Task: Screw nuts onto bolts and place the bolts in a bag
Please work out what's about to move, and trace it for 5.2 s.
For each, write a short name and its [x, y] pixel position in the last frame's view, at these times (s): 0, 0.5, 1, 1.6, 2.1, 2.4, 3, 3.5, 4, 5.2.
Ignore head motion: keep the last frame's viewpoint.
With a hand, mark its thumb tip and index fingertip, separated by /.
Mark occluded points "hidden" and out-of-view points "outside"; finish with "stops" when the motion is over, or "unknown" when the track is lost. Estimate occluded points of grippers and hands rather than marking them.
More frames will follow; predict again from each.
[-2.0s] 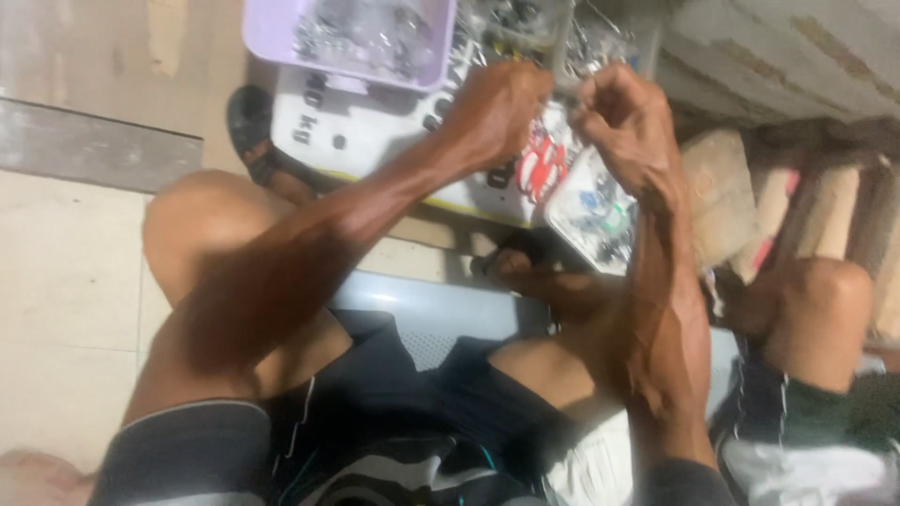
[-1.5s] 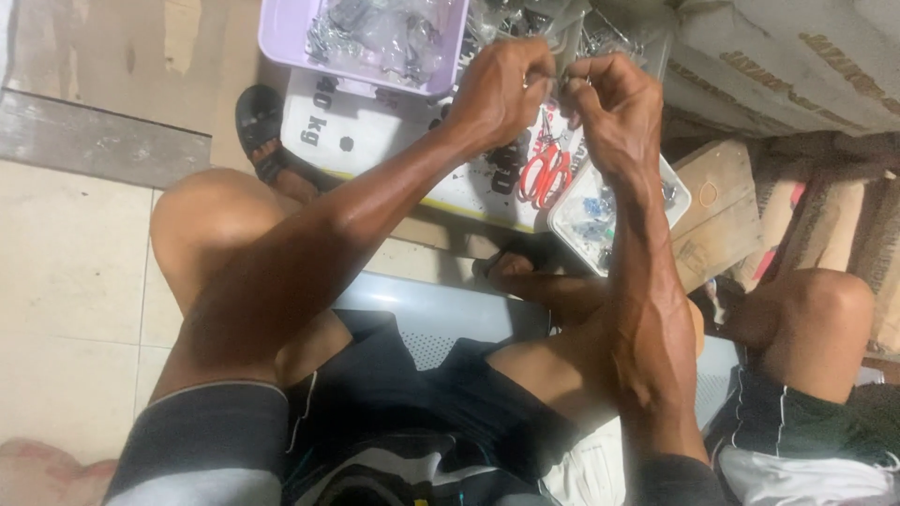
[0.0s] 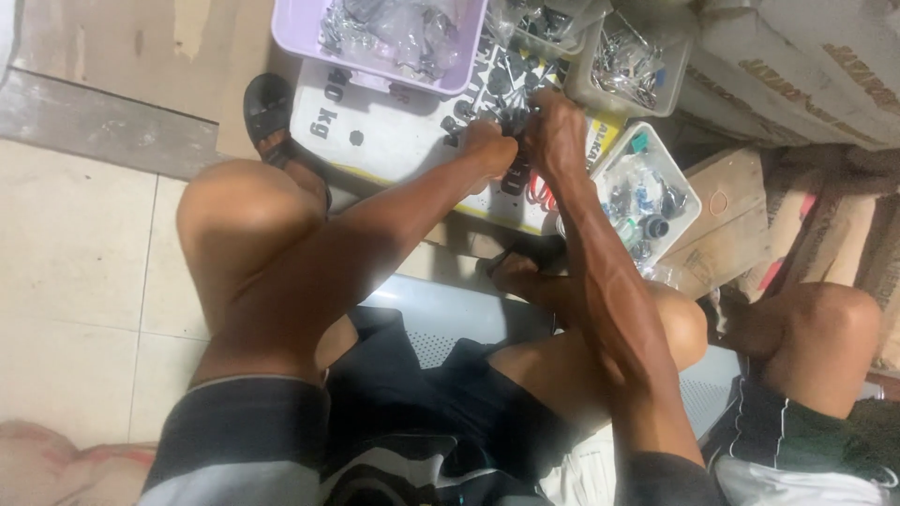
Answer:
small silver bolt: hidden hidden hidden [592, 90] [577, 89] [558, 98] hidden hidden hidden hidden
left hand: [496, 157]/[507, 156] [502, 145]/[497, 125] [514, 148]/[515, 145] [585, 71]/[560, 99] [554, 79]/[567, 92] [544, 84]/[547, 103] [519, 119]/[525, 110] [495, 131]/[495, 129] [514, 135]/[508, 141] [581, 90]/[582, 104]
right hand: [551, 106]/[529, 111] [568, 148]/[560, 135] [566, 140]/[560, 135] [603, 93]/[613, 82] [576, 88]/[597, 89] [560, 105]/[571, 105] [545, 157]/[559, 147] [539, 115]/[529, 107] [565, 130]/[563, 125] [621, 101]/[618, 102]

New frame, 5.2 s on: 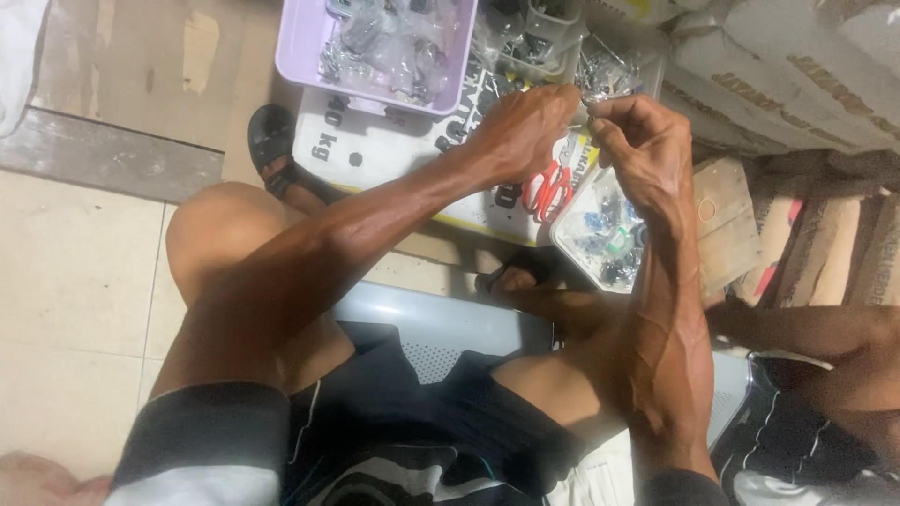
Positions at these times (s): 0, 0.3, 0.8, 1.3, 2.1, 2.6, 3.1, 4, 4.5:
small silver bolt: [586, 108] [569, 118] [568, 99] hidden hidden hidden hidden hidden hidden
small silver bolt: hidden hidden hidden hidden [562, 129] [616, 130] [612, 119] [590, 118] [590, 116]
small black washer nut: hidden hidden hidden hidden hidden hidden [568, 99] [566, 105] [586, 116]
left hand: [561, 110]/[563, 123] [548, 107]/[552, 114] [560, 93]/[552, 91] [514, 114]/[510, 116] [475, 149]/[469, 160] [498, 146]/[491, 151] [556, 91]/[562, 91] [562, 102]/[563, 99] [573, 110]/[582, 121]
right hand: [598, 118]/[596, 119] [576, 123]/[565, 117] [573, 102]/[577, 95] [558, 142]/[558, 139] [566, 133]/[565, 141] [628, 133]/[622, 140] [620, 131]/[625, 116] [605, 125]/[596, 119] [592, 120]/[611, 92]

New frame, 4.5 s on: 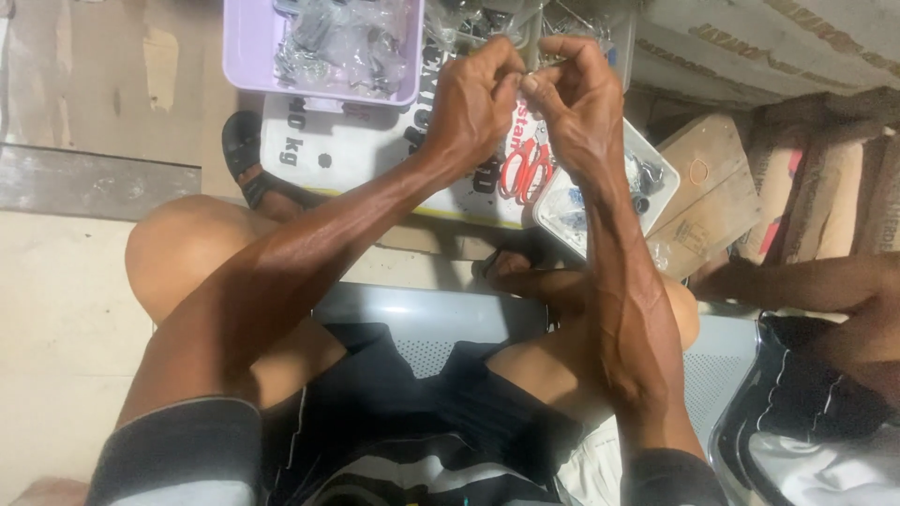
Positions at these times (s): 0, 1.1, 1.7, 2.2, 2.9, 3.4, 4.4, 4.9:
small silver bolt: [525, 76] hidden hidden hidden [521, 75] [503, 49] [508, 82] hidden
left hand: [507, 71]/[517, 82] [508, 103]/[501, 112] [497, 105]/[501, 108] [494, 98]/[498, 101] [516, 71]/[515, 75] [496, 43]/[499, 45] [511, 78]/[509, 86] [489, 98]/[498, 100]
right hand: [526, 79]/[542, 47] [488, 110]/[498, 103] [495, 139]/[502, 126] [468, 118]/[478, 127] [530, 73]/[534, 82] [539, 67]/[531, 68] [511, 78]/[517, 86] [494, 115]/[499, 95]

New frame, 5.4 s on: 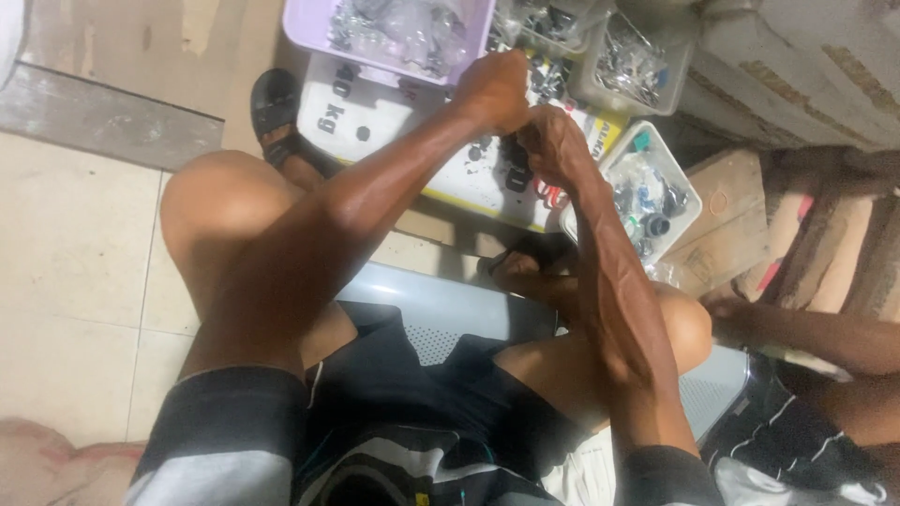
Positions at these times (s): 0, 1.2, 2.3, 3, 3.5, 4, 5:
small silver bolt: hidden [576, 95] [559, 88] hidden hidden [534, 95] [516, 49]
left hand: [537, 112]/[518, 92] [529, 97]/[532, 105] [553, 77]/[557, 71] [553, 64]/[545, 61] [557, 81]/[549, 83] [521, 85]/[528, 104] [514, 61]/[526, 60]
right hand: [537, 144]/[522, 126] [587, 100]/[587, 86] [574, 91]/[567, 93] [547, 117]/[545, 138] [515, 116]/[513, 111] [545, 102]/[544, 98] [569, 87]/[574, 90]

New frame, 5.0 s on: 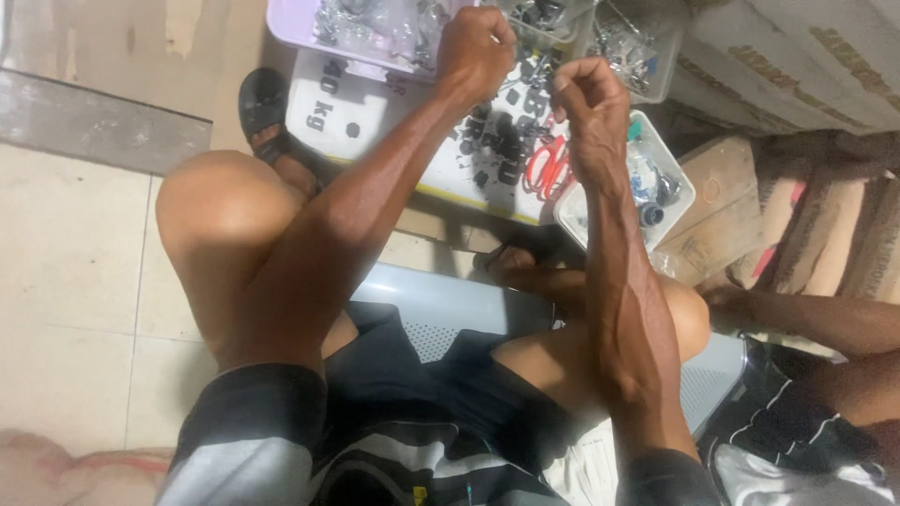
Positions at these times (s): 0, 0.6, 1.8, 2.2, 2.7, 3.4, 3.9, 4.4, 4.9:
small silver bolt: [503, 41] [537, 70] hidden hidden hidden hidden hidden hidden hidden
left hand: [502, 54]/[514, 52] [524, 73]/[539, 76] [503, 97]/[517, 106] [492, 123]/[492, 133] [495, 103]/[505, 114] [517, 59]/[520, 58] [536, 66]/[540, 77] [527, 38]/[536, 37] [494, 103]/[499, 102]
right hand: [558, 78]/[563, 81] [543, 82]/[547, 81] [544, 91]/[538, 110] [548, 93]/[552, 105] [550, 90]/[553, 84] [553, 77]/[549, 76] [550, 76]/[554, 72] [561, 112]/[551, 108] [536, 85]/[535, 45]

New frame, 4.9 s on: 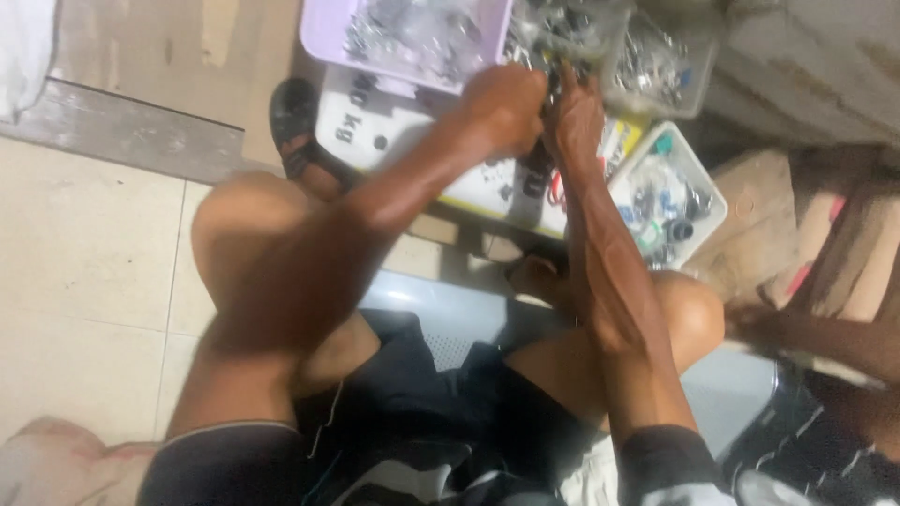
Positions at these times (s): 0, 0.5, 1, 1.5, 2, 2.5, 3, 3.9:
small silver bolt: hidden hidden hidden [637, 88] [612, 77] [584, 78] [577, 90] hidden
left hand: [520, 119]/[526, 118] [523, 124]/[520, 113] [509, 124]/[508, 137] [532, 90]/[535, 118] [571, 88]/[574, 86] [573, 83]/[577, 84] [567, 78]/[577, 88] [573, 74]/[570, 79]
right hand: [562, 99]/[562, 59] [553, 123]/[548, 123] [580, 84]/[584, 70] [628, 88]/[645, 72] [621, 75]/[621, 64] [604, 80]/[594, 72] [585, 98]/[584, 81] [506, 127]/[501, 141]

